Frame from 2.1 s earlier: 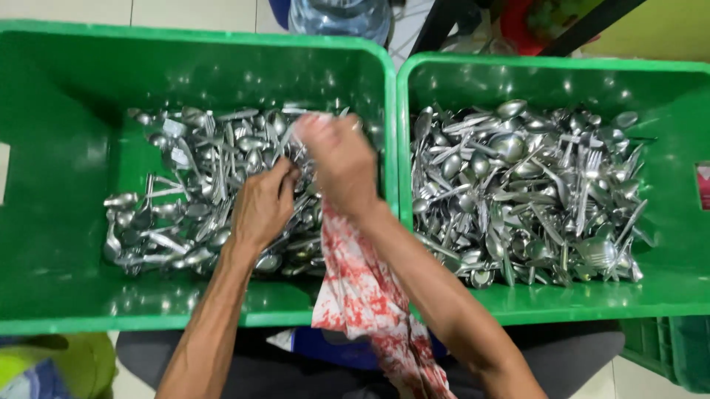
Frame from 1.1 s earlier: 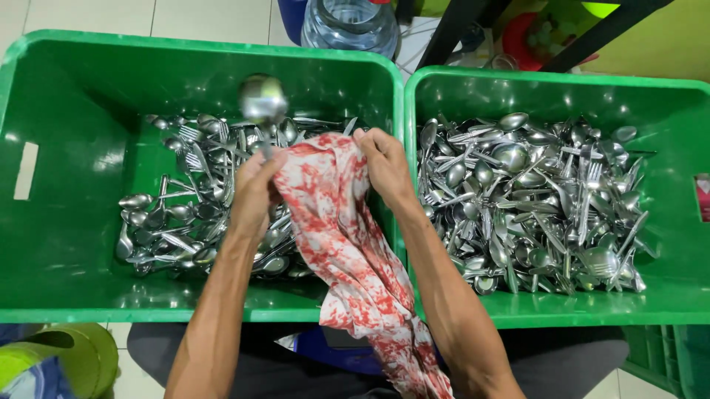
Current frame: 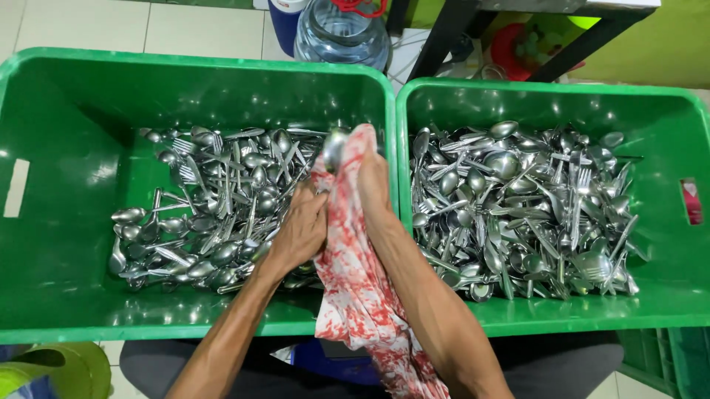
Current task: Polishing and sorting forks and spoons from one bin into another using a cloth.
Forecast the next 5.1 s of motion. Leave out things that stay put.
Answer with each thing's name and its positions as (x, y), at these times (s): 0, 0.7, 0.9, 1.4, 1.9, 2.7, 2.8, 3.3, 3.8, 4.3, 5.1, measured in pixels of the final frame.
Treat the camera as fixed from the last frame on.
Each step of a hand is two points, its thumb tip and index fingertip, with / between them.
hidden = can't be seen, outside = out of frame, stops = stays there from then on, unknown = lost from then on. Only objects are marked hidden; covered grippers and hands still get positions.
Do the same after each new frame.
red and white patterned cloth: (357, 272) (354, 270) (356, 273) (336, 285) (351, 308) (351, 300) (349, 293) (357, 302) (345, 305) (354, 285) (342, 306)
large round steel serving spoon: (330, 166) (347, 136) (357, 133) (279, 170) (276, 171) (233, 167) (252, 173) (245, 170) (238, 168) (254, 168) (209, 189)
left hand: (326, 204)/(328, 216) (329, 189)/(321, 176) (347, 231)/(345, 231) (254, 121)/(279, 129) (243, 122)/(245, 133) (171, 114)/(215, 111) (192, 111)/(238, 116) (263, 124)/(299, 129) (161, 121)/(210, 126) (199, 112)/(241, 108) (138, 133)/(153, 138)
right hand: (366, 134)/(345, 156) (357, 144)/(344, 165) (365, 142)/(352, 160) (288, 181)/(293, 208) (294, 205)/(301, 193) (296, 199)/(285, 183) (323, 182)/(309, 149) (289, 184)/(280, 160) (279, 205)/(287, 199) (334, 152)/(327, 149) (270, 214)/(263, 213)

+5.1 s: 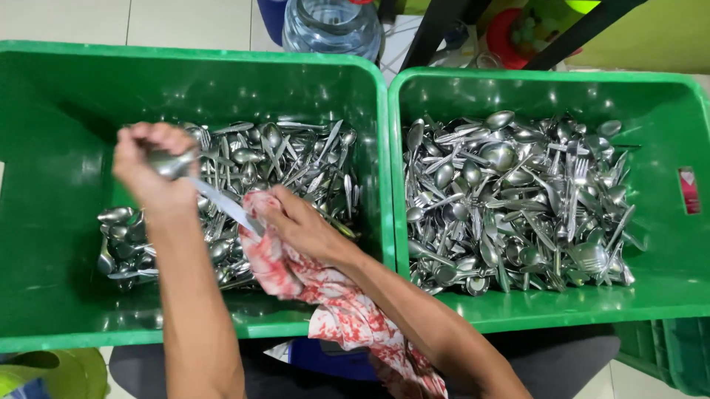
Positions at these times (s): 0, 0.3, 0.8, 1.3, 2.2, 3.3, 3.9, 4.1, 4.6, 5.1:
red and white patterned cloth: (338, 301) (344, 310) (345, 324) (345, 313) (351, 303) (346, 260) (346, 265) (342, 272) (346, 275) (339, 289)
large round steel serving spoon: (200, 185) (176, 181) (532, 151) hidden hidden hidden hidden hidden hidden hidden
steel fork: hidden hidden hidden hidden (252, 198) (285, 142) (298, 141) (301, 140) (319, 136) (283, 159)
left hand: (123, 128)/(138, 133) (103, 158)/(103, 163) (306, 89)/(317, 78) (274, 192)/(259, 186) (247, 170)/(236, 162) (270, 174)/(284, 185) (286, 179)/(300, 191) (294, 182)/(303, 203) (312, 206)/(307, 213) (282, 143)/(313, 150)
right hand: (263, 210)/(255, 209) (255, 258)/(271, 249) (292, 264)/(264, 242) (296, 257)/(293, 248) (296, 223)/(289, 195) (346, 143)/(339, 131) (350, 131)/(338, 127) (348, 125)/(314, 129) (320, 144)/(314, 165) (291, 177)/(287, 197)

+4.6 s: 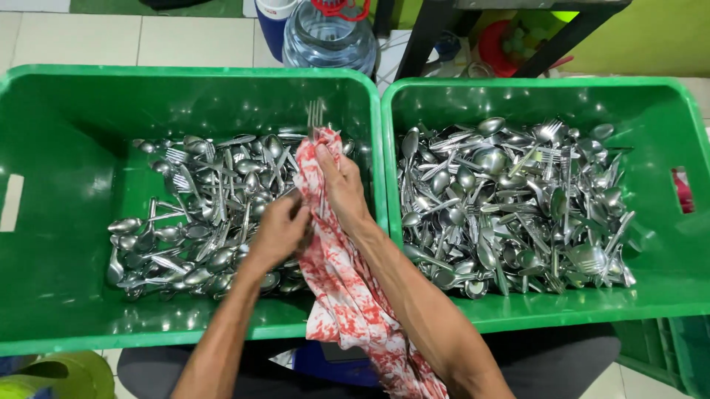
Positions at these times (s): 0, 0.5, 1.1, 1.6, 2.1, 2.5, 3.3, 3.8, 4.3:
red and white patterned cloth: (344, 277) (337, 291) (337, 291) (351, 296) (349, 292) (343, 289) (342, 297) (358, 324) (341, 312)
steel fork: (315, 144) (281, 166) (235, 144) (300, 172) (302, 171) (316, 140) (224, 205) (212, 208) (212, 172)
left hand: (310, 211)/(305, 219) (280, 150)/(310, 157) (245, 150)/(269, 145) (287, 177)/(304, 189) (293, 176)/(300, 188) (303, 190)/(309, 178) (187, 146)/(208, 135) (146, 156)/(171, 149) (168, 151)/(191, 146)
right hand: (316, 151)/(311, 171) (289, 183)/(285, 202) (273, 205)/(275, 212) (312, 143)/(307, 126) (319, 139)/(318, 134) (299, 153)/(303, 147) (279, 196)/(282, 205) (257, 232)/(241, 221) (263, 223)/(269, 246)

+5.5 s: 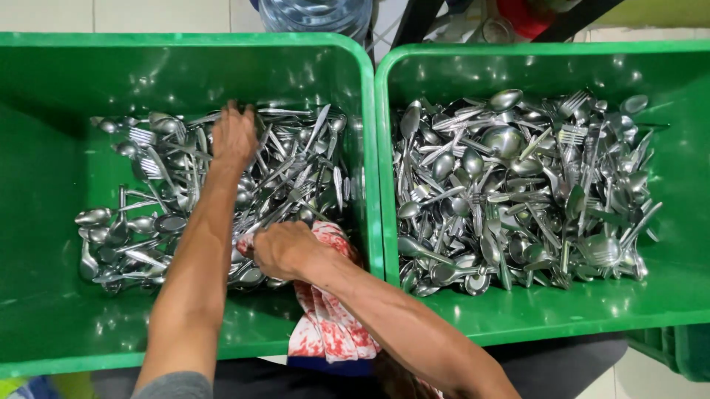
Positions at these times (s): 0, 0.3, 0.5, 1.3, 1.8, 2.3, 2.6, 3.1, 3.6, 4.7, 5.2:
red and white patterned cloth: (331, 316) (328, 314) (331, 318) (339, 305) (320, 296) (323, 292) (324, 301) (326, 287) (329, 288) (332, 283) (329, 297)
steel tablespoon: hidden hidden (187, 122) (207, 159) (235, 179) (230, 146) (219, 154) (263, 167) (266, 168) (270, 158) (266, 175)
left hand: (251, 129)/(248, 110) (216, 111)/(223, 105) (178, 113)/(175, 118) (138, 148)/(156, 152) (207, 146)/(210, 155) (226, 155)/(248, 170) (228, 156)/(251, 158) (252, 177)/(269, 190) (260, 181)/(277, 198) (257, 180)/(273, 199) (261, 180)/(273, 189)
right hand: (261, 261)/(272, 256) (252, 253)/(269, 254) (251, 222)/(267, 230) (289, 166)/(284, 158) (250, 207)/(255, 208) (259, 187)/(272, 193) (249, 207)/(257, 202) (264, 155)/(264, 140) (270, 142)/(275, 132) (298, 128)/(298, 123) (270, 155)/(267, 135)

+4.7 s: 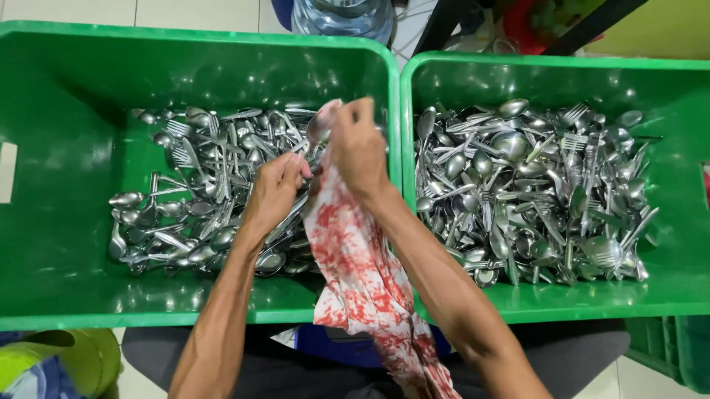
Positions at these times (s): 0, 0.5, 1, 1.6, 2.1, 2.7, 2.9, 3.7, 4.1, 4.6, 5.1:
red and white patterned cloth: (357, 260) (359, 268) (355, 256) (354, 271) (354, 289) (351, 293) (347, 279) (350, 258) (353, 276) (353, 282) (358, 308)
steel tablespoon: (308, 142) (306, 154) (312, 138) (306, 139) (277, 146) (246, 153) (275, 137) (312, 141) (314, 153) (289, 176) (207, 124)
left hand: (295, 161)/(308, 180) (300, 161)/(308, 170) (300, 157)/(308, 163) (292, 120)/(298, 107) (264, 111)/(302, 104) (196, 107)/(220, 106) (257, 118)/(276, 110) (306, 153)/(298, 118) (311, 148)/(323, 143) (257, 118)/(280, 108) (186, 113)/(185, 92)
right hand: (335, 116)/(335, 112) (313, 135)/(313, 116) (356, 102)/(350, 99) (297, 154)/(300, 161) (285, 157)/(280, 129) (285, 201)/(280, 184) (307, 167)/(313, 167) (353, 120)/(350, 124) (331, 135)/(330, 124) (315, 148)/(314, 151) (279, 236)/(286, 230)

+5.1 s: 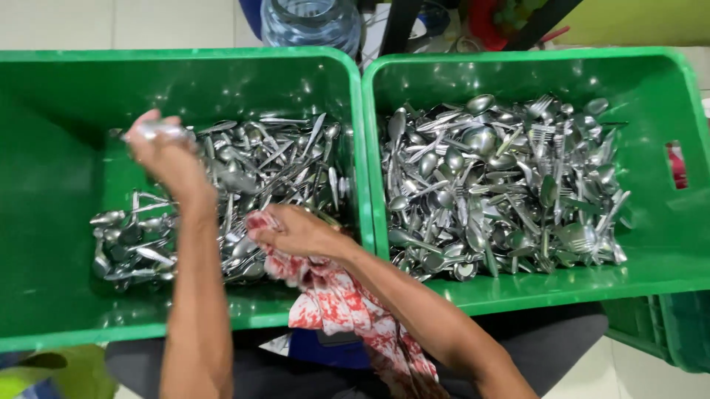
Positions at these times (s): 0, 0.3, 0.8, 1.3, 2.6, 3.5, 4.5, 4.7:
red and white patterned cloth: (342, 308) (341, 294) (339, 273) (366, 282) (371, 281) (355, 277) (355, 294) (358, 307)
left hand: (156, 129)/(152, 109) (261, 124)/(266, 102) (305, 225)/(311, 203) (327, 273)/(340, 248) (276, 220)/(278, 214) (286, 245)/(276, 236) (258, 253)/(265, 237) (270, 251)/(260, 236)
right hand: (257, 244)/(266, 237) (286, 210)/(277, 205) (340, 155)/(327, 158) (401, 239)/(387, 228) (367, 233)/(362, 212) (341, 177)/(339, 157) (306, 185)/(302, 163) (293, 201)/(280, 181)

